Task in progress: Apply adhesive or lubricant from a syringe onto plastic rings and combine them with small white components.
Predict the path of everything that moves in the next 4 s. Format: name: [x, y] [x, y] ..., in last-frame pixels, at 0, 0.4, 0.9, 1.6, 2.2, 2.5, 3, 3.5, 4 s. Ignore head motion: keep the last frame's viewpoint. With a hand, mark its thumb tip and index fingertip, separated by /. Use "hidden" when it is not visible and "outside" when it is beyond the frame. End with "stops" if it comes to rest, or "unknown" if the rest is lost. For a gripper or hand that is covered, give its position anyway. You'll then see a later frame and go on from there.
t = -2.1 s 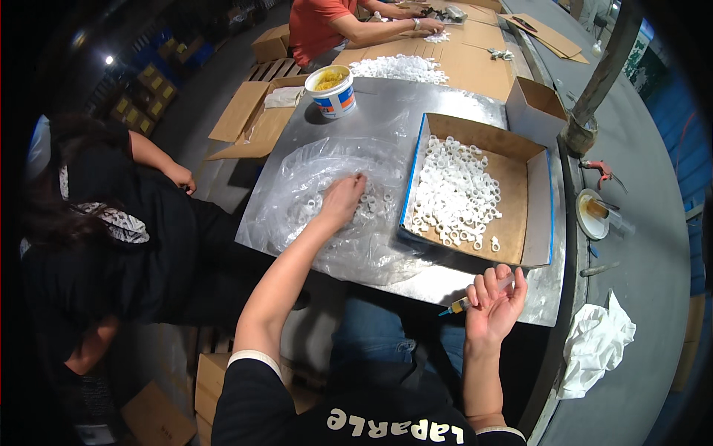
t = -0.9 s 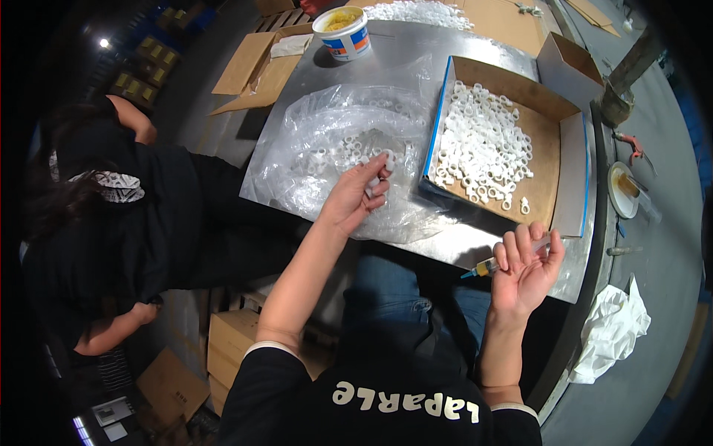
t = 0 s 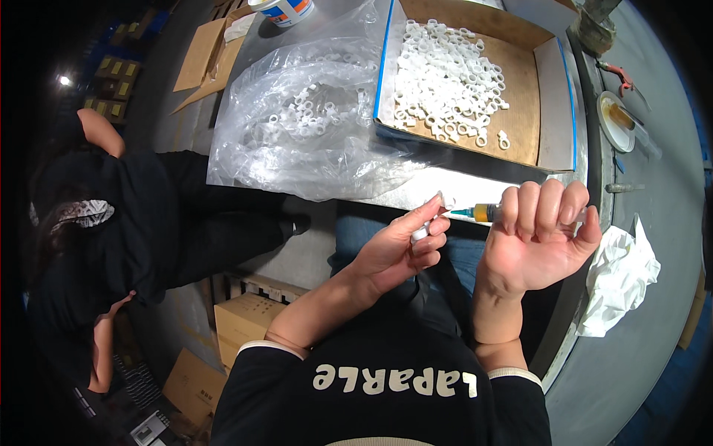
syringe with blue tip and amber fluid: [510, 213] [506, 212] [514, 202] [527, 208] [502, 213] [503, 201] [523, 205] [512, 204] [504, 204]
handful of white plastic rings: [430, 221] [430, 227] [430, 225] [427, 183] [435, 216] [434, 217] [426, 212] [418, 206] [428, 201]
left hand: [430, 198]/[446, 208] [435, 209]/[452, 221] [431, 205]/[451, 218] [450, 180]/[461, 158] [456, 223]/[472, 200] [456, 224]/[472, 205] [447, 81]/[437, 52] [413, 157]/[445, 201] [421, 170]/[437, 196]
right hand: [601, 207]/[568, 223] [598, 212]/[562, 225] [591, 176]/[574, 181] [614, 200]/[589, 209] [596, 184]/[564, 207] [579, 158]/[562, 178] [592, 176]/[579, 183] [598, 171]/[577, 185] [582, 174]/[560, 185]

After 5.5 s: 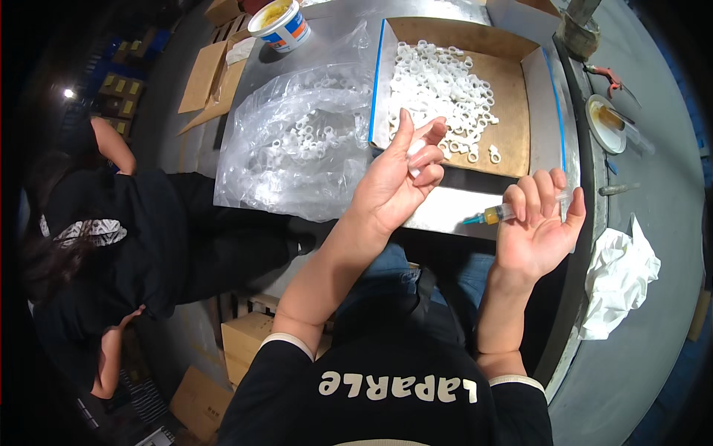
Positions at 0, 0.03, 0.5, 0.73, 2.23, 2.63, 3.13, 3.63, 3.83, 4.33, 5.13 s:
syringe with blue tip and amber fluid: [513, 211] [512, 213] [503, 214] [496, 216] [470, 223] [503, 206] [507, 213] [494, 220] [486, 227] [482, 226] [502, 217]
handful of white plastic rings: [417, 157] [419, 155] [424, 215] [423, 213] [424, 231] [431, 212] [414, 162] [414, 227] [414, 230] [418, 234] [413, 176]
left hand: [408, 127]/[443, 132] [407, 114]/[444, 117] [415, 184]/[439, 197] [434, 199]/[447, 204] [430, 234]/[424, 226] [445, 209]/[434, 194] [420, 162]/[433, 143] [428, 234]/[436, 220] [428, 244]/[425, 229] [432, 254]/[428, 237] [404, 159]/[418, 140]
right hand: [583, 189]/[565, 187] [584, 190]/[566, 189] [583, 190]/[560, 201] [574, 188]/[552, 200] [538, 194]/[515, 212] [576, 187]/[555, 188] [584, 194]/[563, 202] [577, 190]/[554, 205] [571, 194]/[548, 213] [562, 181]/[541, 202] [575, 182]/[559, 191]

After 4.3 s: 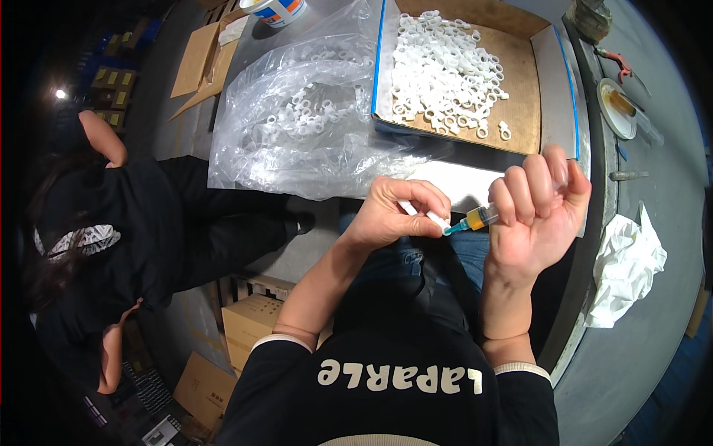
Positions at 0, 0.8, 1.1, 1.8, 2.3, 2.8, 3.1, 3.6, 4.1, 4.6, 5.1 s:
syringe with blue tip and amber fluid: [499, 209] [519, 199] [517, 202] [498, 208] [504, 172] [499, 164] [498, 161] [503, 175] [502, 177] [475, 204] [446, 184]
clear plastic bag of white parts: [301, 118] [301, 118] [301, 118] [301, 118] [301, 118] [301, 118] [301, 118] [301, 118] [298, 126] [297, 125] [276, 132]
handful of white plastic rings: [427, 215] [422, 152] [431, 188] [447, 208] [435, 152] hidden hidden hidden hidden hidden hidden
left hand: [442, 237]/[438, 218] [413, 133]/[427, 113] [441, 198]/[430, 155] [453, 213]/[450, 185] [448, 162]/[437, 131] [415, 128]/[401, 89] [347, 112]/[340, 103] [379, 125]/[367, 96] [352, 124]/[348, 120] [359, 106]/[352, 105] [308, 98]/[307, 101]
right hand: [585, 165]/[564, 186] [596, 167]/[580, 176] [609, 184]/[583, 197] [582, 189]/[553, 206] [579, 148]/[553, 130] [566, 138]/[543, 130] [555, 133]/[533, 126] [560, 148]/[538, 143] [558, 145]/[538, 144] [516, 138]/[495, 166] [460, 128]/[453, 144]

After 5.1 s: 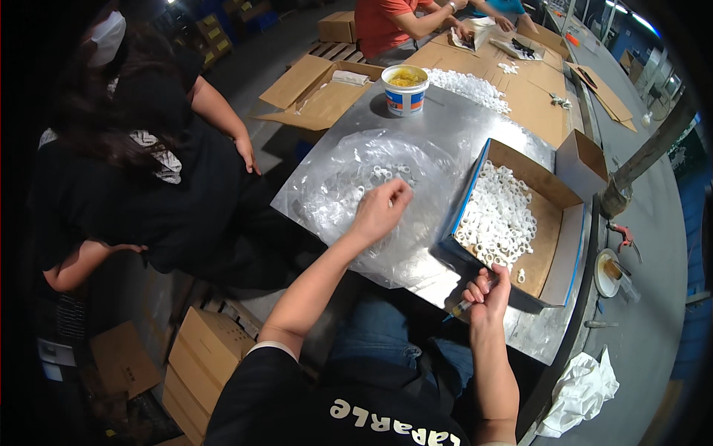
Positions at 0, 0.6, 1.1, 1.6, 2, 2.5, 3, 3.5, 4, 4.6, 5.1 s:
syringe with blue tip and amber fluid: [470, 299] [476, 302] [485, 318] [481, 323] [478, 319] [480, 320] [469, 320] [474, 319] [483, 317] [493, 314] [518, 308]
handful of white plastic rings: hidden hidden hidden hidden hidden hidden [366, 179] [374, 180] [376, 182] [377, 195] [386, 220]
left hand: [410, 193]/[405, 194] [423, 215]/[425, 216] [418, 176]/[403, 168] [405, 182]/[399, 178] [410, 193]/[400, 184] [389, 158]/[394, 159] [366, 152]/[372, 156] [373, 159]/[380, 161] [373, 159]/[381, 166] [381, 173]/[386, 180] [387, 196]/[394, 207]
right hand: [496, 263]/[486, 273] [507, 262]/[489, 275] [520, 283]/[504, 294] [518, 287]/[502, 298] [510, 283]/[494, 294] [513, 285]/[498, 297] [499, 283]/[486, 297] [504, 285]/[492, 298] unknown

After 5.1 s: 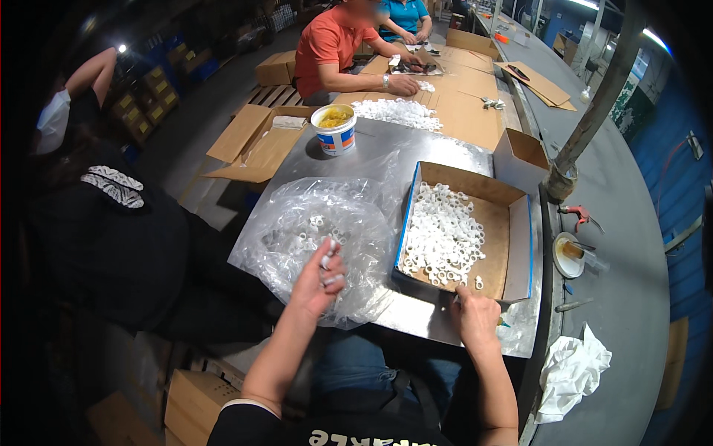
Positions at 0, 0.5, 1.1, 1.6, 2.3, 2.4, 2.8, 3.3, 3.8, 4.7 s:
syringe with blue tip and amber fluid: [477, 314] [473, 317] [474, 320] [459, 317] [464, 333] [462, 333] [455, 329] [453, 329] [471, 327] hidden
handful of white plastic rings: [329, 262] [307, 240] [308, 244] [384, 294] [410, 323] [410, 325] [416, 330] [417, 334] [415, 331] [412, 326]
left hand: [326, 240]/[334, 248] [297, 229]/[307, 226] [302, 226]/[311, 225] [400, 290]/[395, 284] [413, 321]/[409, 319] [413, 323]/[408, 323] [410, 332]/[411, 328] [412, 338]/[415, 330] [440, 261]/[436, 235] [429, 328]/[433, 319]
right hand: [455, 300]/[461, 297] [454, 298]/[458, 296] [453, 299]/[460, 300] [439, 304]/[445, 296] [522, 307]/[484, 317] [525, 310]/[493, 321] [506, 314]/[481, 323] [506, 305]/[488, 314] [526, 302]/[510, 300] unknown

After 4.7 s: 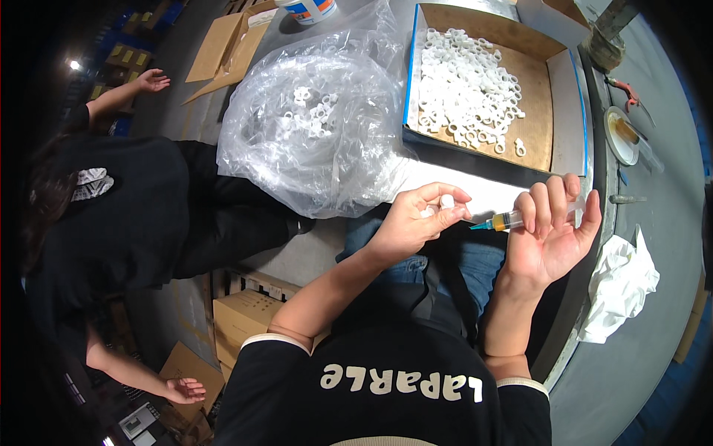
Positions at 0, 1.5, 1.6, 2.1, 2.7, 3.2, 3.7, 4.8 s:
handful of white plastic rings: [439, 206] [437, 89] [435, 90] [437, 198] [439, 216] [441, 220] [437, 177] [446, 200]
left hand: [462, 210]/[466, 197] [465, 99]/[456, 81] [463, 89]/[454, 73] [439, 171]/[466, 173] [443, 186]/[473, 183] [451, 189]/[479, 189] [432, 143]/[476, 149] [444, 170]/[460, 198]

